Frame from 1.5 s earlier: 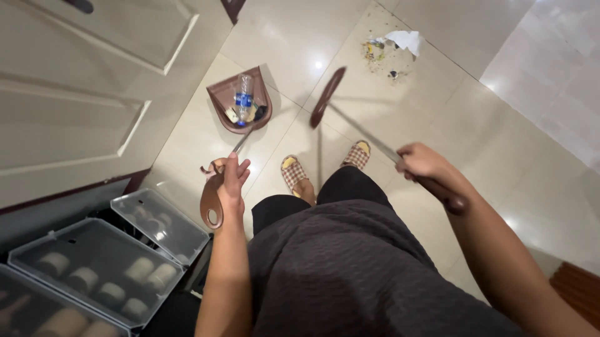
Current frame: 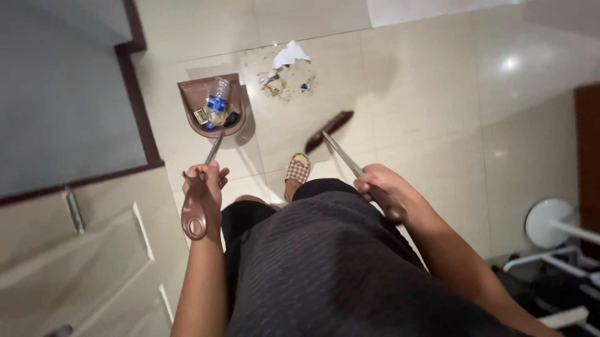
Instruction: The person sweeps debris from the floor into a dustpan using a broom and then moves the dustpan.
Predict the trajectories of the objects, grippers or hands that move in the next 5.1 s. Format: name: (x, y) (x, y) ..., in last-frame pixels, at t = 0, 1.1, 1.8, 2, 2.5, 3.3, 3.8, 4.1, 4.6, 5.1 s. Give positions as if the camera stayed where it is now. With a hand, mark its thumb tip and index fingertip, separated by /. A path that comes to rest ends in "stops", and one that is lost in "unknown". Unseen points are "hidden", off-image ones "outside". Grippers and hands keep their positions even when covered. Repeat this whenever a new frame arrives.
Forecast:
brown broom with metal handle: (345, 156) (297, 168) (245, 113) (253, 107) (282, 99) (223, 27) (188, 31) (249, 50) (174, 29) (127, 28)
brown long-handled dustpan: (215, 112) (193, 28) outside outside (148, 35) (148, 79) (128, 91) (111, 91) (101, 90) (105, 101)
left hand: (213, 162)/(212, 169) (70, 76)/(86, 92) (75, 72)/(79, 81) (73, 69)/(73, 80) (86, 85)/(84, 95) (125, 160)/(124, 172) (128, 173)/(128, 186) (116, 172)/(117, 183) (108, 173)/(110, 185) (112, 187)/(114, 199)
right hand: (358, 179)/(360, 182) (273, 181)/(271, 184) (246, 137)/(250, 139) (263, 143)/(263, 142) (272, 146)/(276, 141) (259, 60)/(264, 61) (229, 54)/(230, 54) (296, 66)/(289, 62) (219, 45)/(219, 48) (171, 36)/(179, 42)

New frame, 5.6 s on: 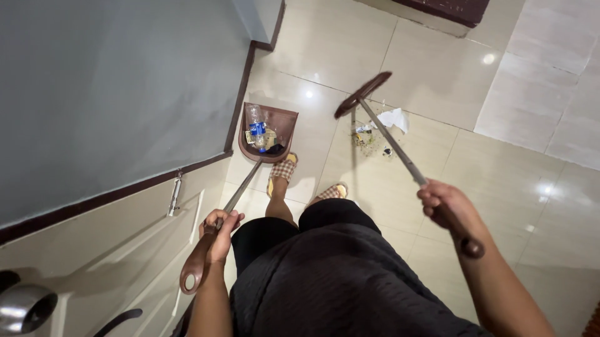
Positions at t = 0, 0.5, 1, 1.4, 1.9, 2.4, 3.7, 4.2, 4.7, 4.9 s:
brown broom with metal handle: (392, 142) (312, 93) (342, 136) (303, 128) (269, 116) (322, 133) (310, 105) (377, 148) (383, 87) (414, 79)
brown long-handled dustpan: (267, 138) (263, 141) (255, 148) (246, 152) (239, 157) (231, 154) (257, 142) (278, 136) (300, 124) (317, 121)
left hand: (235, 212)/(232, 222) (238, 214)/(234, 224) (230, 221)/(227, 232) (223, 224)/(220, 232) (222, 236)/(218, 245) (215, 233)/(211, 243) (227, 221)/(224, 230) (234, 208)/(231, 218) (251, 198)/(247, 208) (271, 189)/(265, 198)
right hand: (426, 183)/(424, 186) (336, 122)/(335, 126) (374, 168)/(375, 176) (337, 158)/(340, 161) (306, 134)/(306, 137) (367, 156)/(369, 163) (339, 133)/(343, 144) (403, 190)/(407, 193) (400, 121)/(403, 129) (425, 110)/(431, 118)

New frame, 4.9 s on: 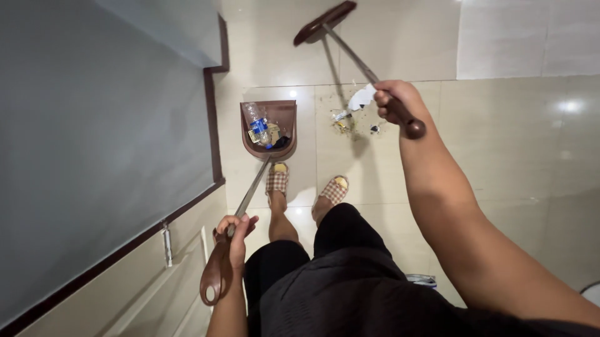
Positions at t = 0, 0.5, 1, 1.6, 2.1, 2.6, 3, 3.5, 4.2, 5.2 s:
brown broom with metal handle: (354, 57) (424, 138) (455, 150) (399, 190) (422, 202) (430, 198) (378, 219) (389, 223) (392, 200) (388, 156)
brown long-handled dustpan: (270, 133) (310, 129) (331, 155) (335, 156) (335, 160) (327, 161) (318, 162) (311, 166) (304, 168) (296, 167)
white paper scrap with debris: (362, 97) (362, 97) (362, 97) (339, 129) (313, 144) stops
left hand: (245, 215)/(242, 225) (266, 200)/(263, 208) (293, 197)/(282, 207) (306, 183)/(296, 193) (305, 180)/(294, 187) (297, 190)/(285, 195) (303, 181)/(289, 184) (297, 184)/(285, 187) (286, 186)/(274, 190) (277, 189)/(267, 196)
right hand: (378, 84)/(386, 91) (441, 185)/(434, 179) (454, 201)/(453, 194) (421, 247)/(422, 228) (454, 266)/(450, 248) (424, 241)/(425, 239) (374, 268)/(374, 264) (405, 293)/(406, 276) (382, 235)/(381, 240) (398, 201)/(401, 200)

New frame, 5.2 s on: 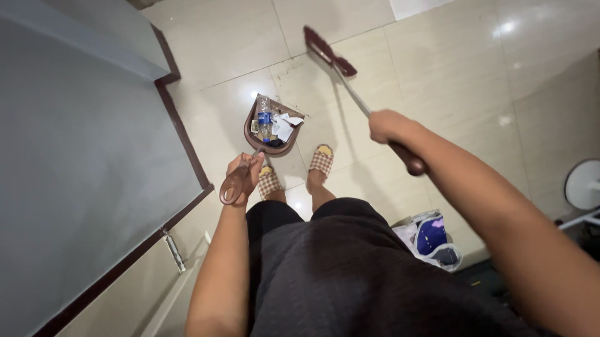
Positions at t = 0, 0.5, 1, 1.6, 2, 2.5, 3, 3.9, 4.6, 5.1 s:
brown broom with metal handle: (355, 95) (338, 133) (349, 114) (337, 134) (368, 142) (362, 140) (326, 166) (312, 147) (358, 141) (319, 152)
brown long-handled dustpan: (273, 129) (270, 125) (271, 127) (270, 129) (272, 130) (262, 138) (256, 139) (250, 143) (253, 145) (246, 145)
left hand: (262, 156)/(255, 167) (262, 148)/(257, 157) (261, 150)/(257, 161) (264, 149)/(259, 157) (253, 166)/(247, 175) (243, 164)/(235, 173) (247, 159)/(239, 162) (240, 165)/(235, 174) (238, 179)/(232, 189) (234, 174)/(225, 178)
right hand: (378, 132)/(380, 132) (374, 171)/(367, 154) (392, 147)/(384, 136) (382, 171)/(373, 156) (406, 177)/(396, 161) (369, 172)/(370, 178) (369, 204)/(360, 183) (341, 188)/(341, 184) (393, 173)/(390, 169) (336, 182)/(335, 179)

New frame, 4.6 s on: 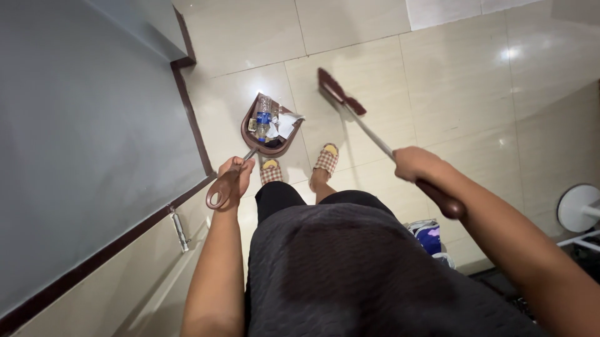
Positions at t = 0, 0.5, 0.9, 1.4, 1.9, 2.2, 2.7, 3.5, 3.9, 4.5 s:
brown broom with metal handle: (372, 135) (333, 143) (352, 142) (365, 158) (343, 171) (364, 187) (325, 165) (341, 184) (342, 162) (437, 146)
brown long-handled dustpan: (270, 129) (262, 129) (260, 124) (249, 106) (244, 88) (251, 93) (261, 91) (263, 87) (255, 80) (294, 74)
white paper scrap with debris: (283, 125) (283, 125) (283, 125) (263, 96) (259, 79) (268, 85) (283, 85) (288, 80) (279, 69) (326, 58)
left hand: (252, 161)/(244, 171) (247, 156)/(238, 159) (231, 155)/(226, 162) (217, 144)/(213, 152) (210, 133)/(205, 137) (214, 134)/(209, 138) (223, 136)/(219, 140) (223, 138)/(220, 141) (219, 133)/(218, 139) (257, 131)/(253, 137)
right hand: (405, 169)/(401, 165) (347, 173)/(346, 171) (377, 180)/(375, 165) (355, 185)/(357, 188) (356, 211)/(355, 197) (357, 213)/(359, 217) (332, 194)/(334, 195) (329, 198)/(334, 207) (358, 195)/(360, 196) (425, 161)/(426, 167)

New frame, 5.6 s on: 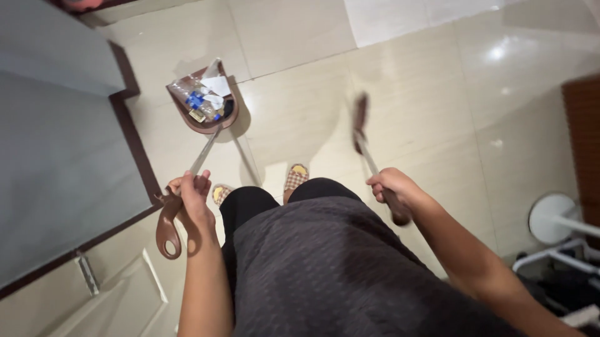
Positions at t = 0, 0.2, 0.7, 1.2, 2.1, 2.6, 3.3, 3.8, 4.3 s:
brown broom with metal handle: (368, 158) (361, 144) (270, 147) (328, 109) (263, 113) (319, 24) (249, 37) outside outside
brown long-handled dustpan: (205, 102) (200, 113) (179, 135) (154, 131) (125, 123) (135, 93) (141, 75) (146, 70) (165, 44)
white paper scrap with debris: (216, 88) (211, 99) (186, 119) (160, 116) (131, 106) (139, 75) (136, 53) (140, 47) (164, 24)
left hand: (187, 175)/(186, 181) (186, 190)/(186, 196) (176, 213)/(178, 220) (155, 202)/(156, 209) (132, 181)/(135, 188) (150, 166)/(152, 172) (180, 144)/(184, 151) (180, 127)/(184, 134) (189, 117)/(191, 123)
right hand: (369, 182)/(375, 183) (347, 167)/(354, 167) (294, 165)/(293, 165) (334, 127)/(341, 125) (293, 138)/(291, 137) (318, 46)/(321, 43) (278, 70)/(280, 72) outside outside

